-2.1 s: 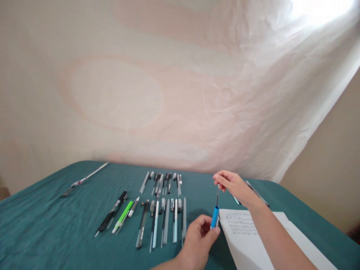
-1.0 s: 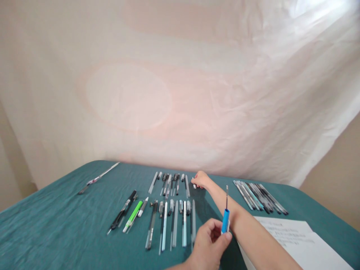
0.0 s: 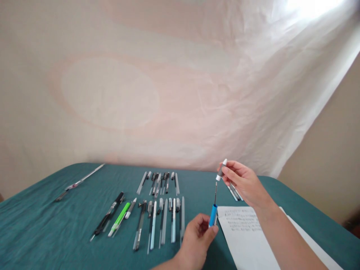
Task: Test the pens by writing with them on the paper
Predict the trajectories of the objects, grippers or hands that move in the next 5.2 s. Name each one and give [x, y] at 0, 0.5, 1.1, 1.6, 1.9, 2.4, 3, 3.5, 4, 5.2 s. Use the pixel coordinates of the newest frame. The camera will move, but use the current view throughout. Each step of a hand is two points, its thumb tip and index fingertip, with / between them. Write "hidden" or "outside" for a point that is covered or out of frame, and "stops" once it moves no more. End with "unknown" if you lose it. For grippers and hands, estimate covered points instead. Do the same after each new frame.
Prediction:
blue retractable pen: [213, 215] [211, 212] [212, 208] [212, 208] [212, 208] [212, 207] [211, 207] [213, 207] [217, 211] [210, 218]
grey and white pen tip section: [222, 170] [217, 185] [215, 187] [217, 189] [218, 189] [218, 190] [218, 189] [220, 188] [221, 191] [211, 196]
left hand: [220, 228]/[217, 228] [217, 224]/[218, 225] [215, 221]/[219, 220] [213, 221]/[218, 221] [212, 218]/[218, 226] [209, 216]/[216, 220] [209, 218]/[214, 217] [211, 217]/[215, 218] [215, 223]/[222, 227] [209, 216]/[213, 216]
right hand: [224, 169]/[220, 166] [217, 183]/[215, 181] [215, 187]/[214, 187] [217, 189]/[216, 189] [218, 190]/[215, 190] [218, 190]/[215, 189] [215, 188]/[217, 190] [216, 188]/[218, 191] [221, 190]/[216, 192] [207, 201]/[211, 201]

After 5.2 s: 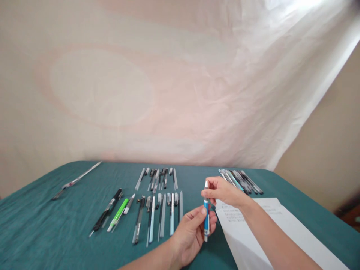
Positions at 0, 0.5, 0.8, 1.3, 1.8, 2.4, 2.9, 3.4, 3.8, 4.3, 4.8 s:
grey and white pen tip section: [206, 191] [205, 191] [205, 190] [206, 192] [205, 192] [204, 193] [203, 194] [195, 194] [197, 195] stops
right hand: [204, 195]/[207, 195] [207, 186]/[201, 188] [205, 186]/[203, 189] [205, 187]/[205, 191] [204, 187]/[203, 192] [204, 187]/[201, 192] [203, 188]/[199, 195] [209, 196]/[202, 184] [225, 248]/[202, 196] [218, 245]/[200, 203] [221, 248]/[201, 203]

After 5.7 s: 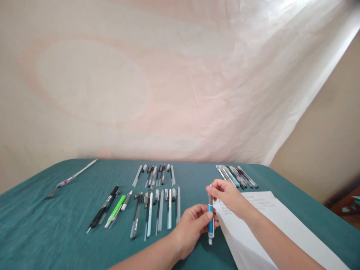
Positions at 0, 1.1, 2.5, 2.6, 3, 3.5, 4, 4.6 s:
grey and white pen tip section: [210, 196] [211, 194] [212, 191] [213, 190] [218, 182] [226, 179] [228, 189] [228, 195]
left hand: [213, 214]/[215, 213] [211, 211]/[215, 211] [209, 207]/[216, 210] [211, 209]/[219, 213] [213, 214]/[218, 214] [214, 215]/[217, 215] stops
right hand: [208, 188]/[212, 194] [211, 187]/[211, 191] [213, 187]/[209, 190] [215, 184]/[209, 185] [221, 176]/[216, 174] [227, 174]/[224, 178] [216, 194]/[212, 196] [214, 198]/[211, 201]

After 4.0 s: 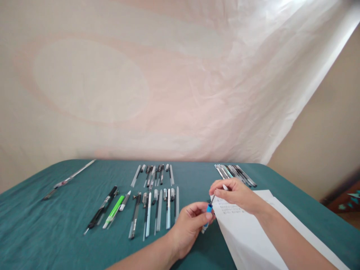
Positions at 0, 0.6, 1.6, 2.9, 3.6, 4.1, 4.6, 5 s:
grey and white pen tip section: [226, 188] [226, 194] [224, 181] [212, 193] [216, 196] [213, 195] [212, 193] [210, 192]
left hand: [213, 217]/[213, 210] [213, 217]/[213, 209] [214, 218]/[215, 214] [210, 210]/[215, 209] [209, 212]/[217, 216] [209, 210]/[215, 211] stops
right hand: [214, 194]/[211, 195] [212, 197]/[209, 200] [227, 171]/[220, 180] [212, 198]/[210, 199] [216, 202]/[211, 201] [212, 199]/[210, 200] [208, 194]/[210, 200] [208, 192]/[211, 197]

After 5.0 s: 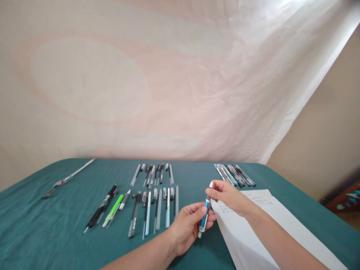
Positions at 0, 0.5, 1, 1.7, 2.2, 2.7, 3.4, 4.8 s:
blue retractable pen: [205, 211] [205, 211] [204, 209] [205, 211] [204, 210] [202, 208] [200, 208] [234, 186]
grey and white pen tip section: [210, 191] [208, 191] [205, 189] [206, 192] [205, 191] [200, 189] [193, 187] [225, 180]
left hand: [208, 208]/[211, 207] [207, 206]/[209, 206] [205, 205]/[207, 205] [206, 205]/[208, 207] [205, 205]/[208, 207] [201, 201]/[205, 205] [197, 198]/[201, 199] [220, 226]/[226, 219]
right hand: [208, 191]/[211, 196] [209, 186]/[206, 189] [209, 184]/[202, 185] [208, 185]/[206, 190] [208, 184]/[203, 187] [207, 191]/[203, 185] [212, 236]/[194, 199] [227, 186]/[219, 180]

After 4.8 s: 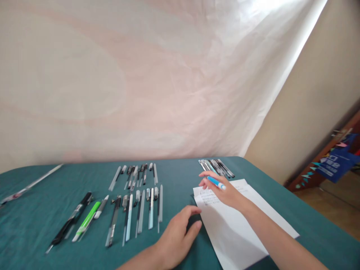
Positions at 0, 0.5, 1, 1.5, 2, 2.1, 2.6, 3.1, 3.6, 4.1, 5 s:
blue retractable pen: [213, 181] [249, 186] [253, 193] [251, 194] [251, 194] [252, 194] [252, 194] [252, 194] [254, 193] [231, 199] [194, 208]
grey and white pen tip section: [205, 176] [238, 189] [241, 196] [240, 196] [240, 196] [240, 196] [241, 197] [241, 197] [242, 195] [218, 197] [186, 190]
left hand: [199, 221]/[205, 214] [210, 247]/[215, 223] [210, 247]/[215, 222] [213, 248]/[214, 223] [212, 249]/[214, 224] [212, 249]/[214, 224] [213, 248]/[214, 223] [212, 249]/[214, 224] [211, 249]/[214, 224] [206, 242]/[209, 221] [204, 243]/[203, 218]
right hand: [207, 182]/[200, 177] [236, 188]/[234, 190] [239, 194]/[241, 199] [239, 195]/[241, 199] [240, 195]/[241, 199] [239, 196]/[241, 199] [239, 196]/[241, 199] [240, 196]/[242, 199] [239, 193]/[242, 199] [218, 200]/[216, 202] [190, 199]/[185, 189]

